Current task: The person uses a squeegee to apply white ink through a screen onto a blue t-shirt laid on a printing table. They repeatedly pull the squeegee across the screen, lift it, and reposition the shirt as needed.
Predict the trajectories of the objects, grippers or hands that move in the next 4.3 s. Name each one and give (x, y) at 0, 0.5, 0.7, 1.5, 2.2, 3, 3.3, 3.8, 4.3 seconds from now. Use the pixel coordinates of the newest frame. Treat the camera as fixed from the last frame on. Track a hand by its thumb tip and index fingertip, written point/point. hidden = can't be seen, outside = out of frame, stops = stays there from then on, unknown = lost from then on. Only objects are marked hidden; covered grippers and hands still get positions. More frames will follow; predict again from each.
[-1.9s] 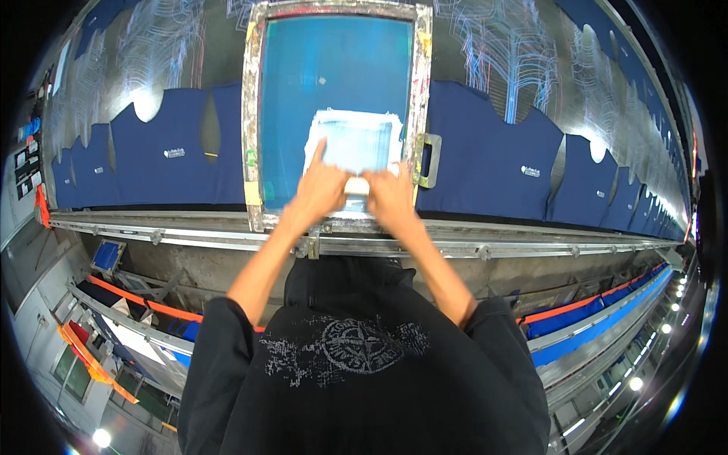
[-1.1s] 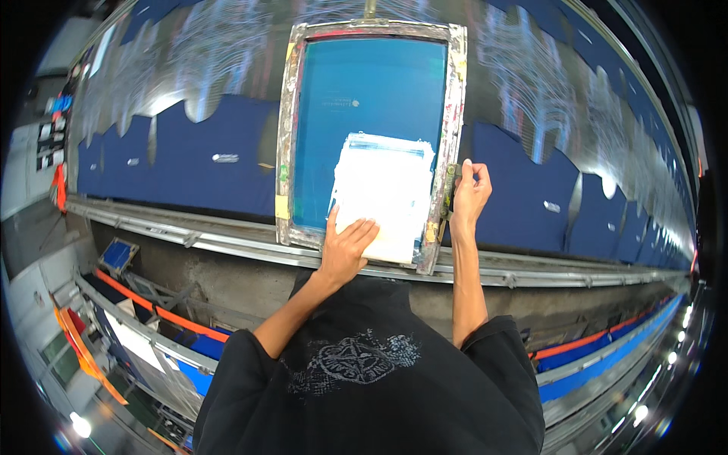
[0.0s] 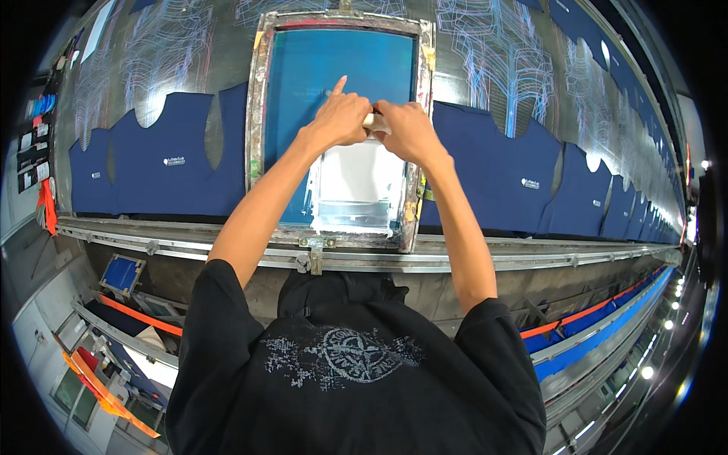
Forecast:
screen printing frame with blue mesh: (340, 125) (340, 125) (340, 125) (340, 125) (224, 124) (174, 133) stops
wooden-handled squeegee: (371, 122) (367, 130) (361, 192) (366, 177) (245, 217) (185, 140) (194, 197) (191, 189) (192, 179)
left hand: (360, 133)/(360, 124) (355, 136)/(357, 134) (346, 198)/(356, 190) (346, 182)/(357, 172) (229, 223)/(237, 203) (184, 147)/(188, 141) (183, 202)/(192, 199) (181, 195)/(187, 191) (182, 186)/(191, 178)
right hand: (375, 132)/(380, 119) (384, 136)/(378, 129) (380, 197)/(373, 185) (394, 185)/(422, 151) (312, 129)/(311, 143) (182, 141)/(188, 119) (202, 196)/(195, 191) (199, 191)/(191, 182) (200, 179)/(192, 170)

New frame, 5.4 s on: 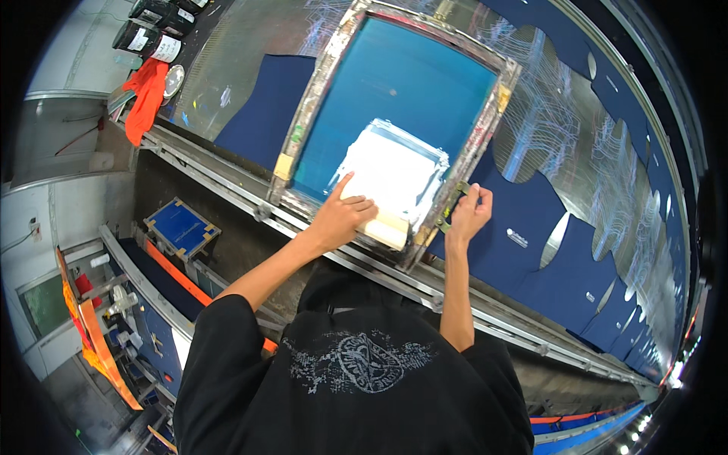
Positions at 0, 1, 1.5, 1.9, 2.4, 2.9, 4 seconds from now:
screen printing frame with blue mesh: (389, 127) (375, 95) (372, 81) (370, 87) (356, 109) stops
wooden-handled squeegee: (380, 226) (300, 188) (279, 181) (287, 185) (317, 193) (368, 135) (337, 193)
left hand: (357, 220)/(375, 211) (297, 187)/(306, 171) (285, 185)/(291, 165) (294, 187)/(297, 169) (299, 191)/(323, 178) (355, 137)/(355, 135) (319, 186)/(332, 185)
right hand: (476, 186)/(469, 195) (405, 157)/(405, 156) (405, 158)/(407, 159) (408, 158)/(409, 157) (358, 171)/(386, 139) (375, 140)/(372, 132) (351, 202)/(346, 185)

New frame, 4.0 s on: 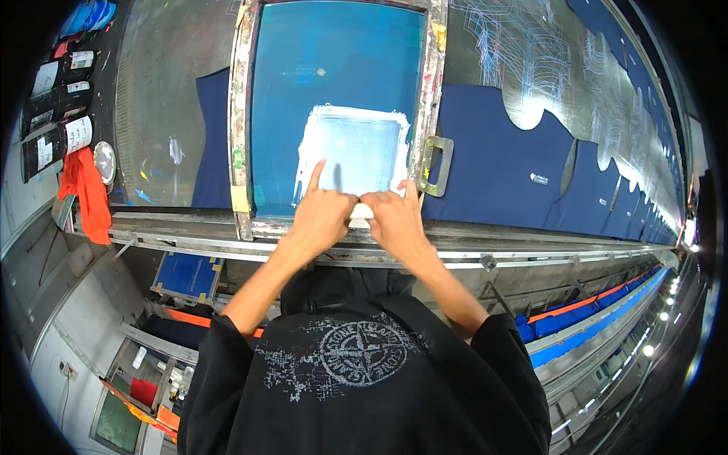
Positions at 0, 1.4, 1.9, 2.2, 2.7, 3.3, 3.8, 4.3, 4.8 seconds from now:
screen printing frame with blue mesh: (337, 108) (337, 108) (334, 107) (335, 103) (512, 128) (515, 140) (509, 131) (554, 141) (562, 144)
wooden-handled squeegee: (361, 210) (356, 201) (371, 121) (349, 227) (525, 230) (530, 227) (541, 228) (547, 219) (551, 220)
left hand: (337, 211)/(350, 203) (340, 214)/(338, 205) (348, 127)/(353, 119) (325, 220)/(346, 198) (498, 236)/(517, 218) (515, 229)/(526, 217) (525, 230)/(526, 224) (535, 236)/(534, 237) (539, 242)/(538, 242)
right hand: (378, 213)/(366, 198) (362, 213)/(364, 200) (456, 131)/(452, 139) (456, 126)/(450, 142) (590, 167)/(585, 170) (576, 176)/(571, 183) (575, 174)/(570, 181) (600, 188)/(596, 187) (603, 189)/(598, 191)

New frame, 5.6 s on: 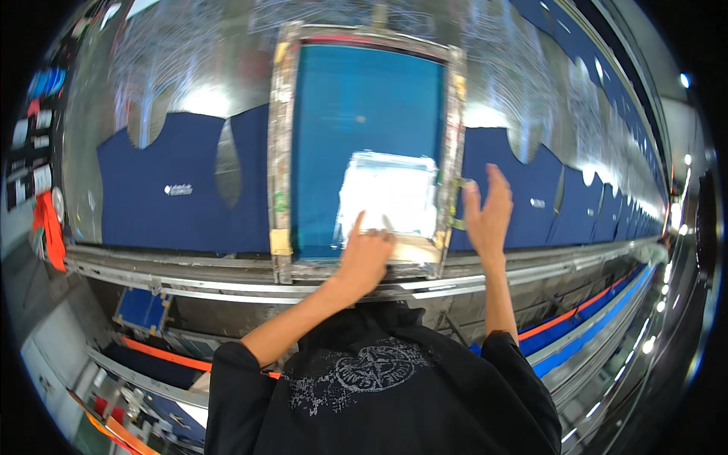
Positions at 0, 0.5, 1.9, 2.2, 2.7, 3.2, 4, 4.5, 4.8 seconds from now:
screen printing frame with blue mesh: (367, 150) (367, 150) (367, 150) (367, 150) (367, 150) (365, 151) (414, 135) (422, 135) (423, 138)
wooden-handled squeegee: (404, 249) (406, 179) (402, 187) (401, 197) (389, 238) (405, 175) (421, 294) hidden hidden
left hand: (376, 259)/(390, 243) (382, 189)/(392, 185) (380, 195)/(393, 187) (379, 205)/(393, 197) (377, 256)/(372, 243) (387, 182)/(395, 173) (416, 278)/(412, 262) (436, 273)/(428, 259) (440, 272)/(431, 259)
right hand: (466, 194)/(486, 174) (430, 186)/(422, 189) (422, 197)/(413, 190) (423, 204)/(416, 197) (402, 253)/(402, 236) (475, 174)/(467, 179) (510, 208)/(510, 209) (506, 222)/(508, 206) (507, 222)/(509, 206)

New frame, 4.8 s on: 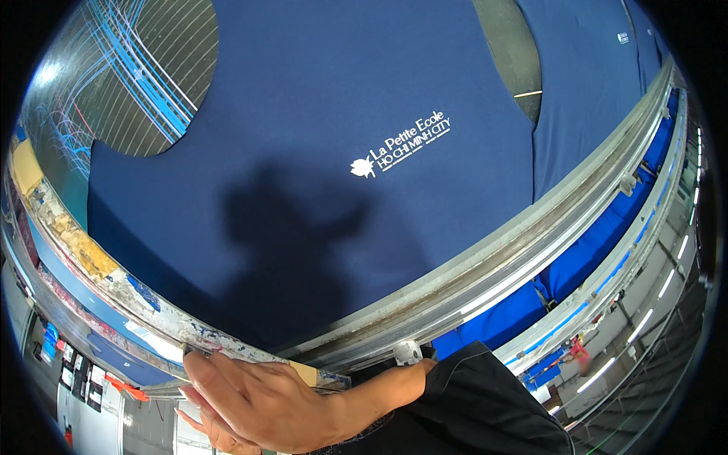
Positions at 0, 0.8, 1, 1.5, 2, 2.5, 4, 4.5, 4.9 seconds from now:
screen printing frame with blue mesh: (105, 298) (99, 284) (93, 282) hidden hidden hidden hidden hidden hidden
wooden-handled squeegee: hidden (269, 432) (295, 428) (396, 441) (519, 438) (546, 443) (648, 151) (643, 142) (645, 114)
left hand: (247, 400)/(233, 386) (263, 412)/(244, 397) (286, 421)/(264, 404) (390, 449)/(367, 436) (515, 423)/(488, 411) (539, 409)/(511, 410) (644, 191)/(649, 153) (639, 174)/(640, 139) (642, 126)/(639, 100)
right hand: (201, 400)/(190, 353) (207, 404)/(219, 387) outside/(283, 452) unknown

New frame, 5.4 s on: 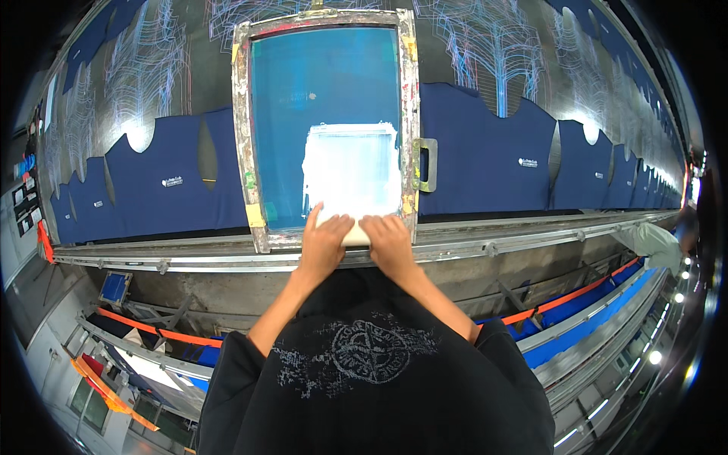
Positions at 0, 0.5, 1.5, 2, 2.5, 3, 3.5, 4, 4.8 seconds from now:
screen printing frame with blue mesh: (328, 127) (328, 127) (328, 127) (328, 127) (328, 127) (334, 129) (213, 123) (224, 137) (226, 117)
wooden-handled squeegee: (356, 234) (359, 129) (357, 188) (355, 199) (354, 171) (356, 227) (230, 268) (220, 270) (223, 274)
left hand: (338, 237)/(352, 220) (341, 147)/(354, 136) (339, 190)/(352, 177) (342, 201)/(348, 189) (341, 194)/(338, 180) (329, 229)/(344, 202) (225, 265)/(221, 250) (218, 265)/(210, 252) (224, 269)/(214, 254)
right hand: (375, 234)/(366, 222) (379, 140)/(372, 138) (376, 182)/(367, 180) (372, 195)/(367, 191) (370, 184)/(377, 162) (442, 129)/(433, 150) (282, 189)/(288, 187) (277, 193)/(285, 184) (285, 190)/(294, 177)

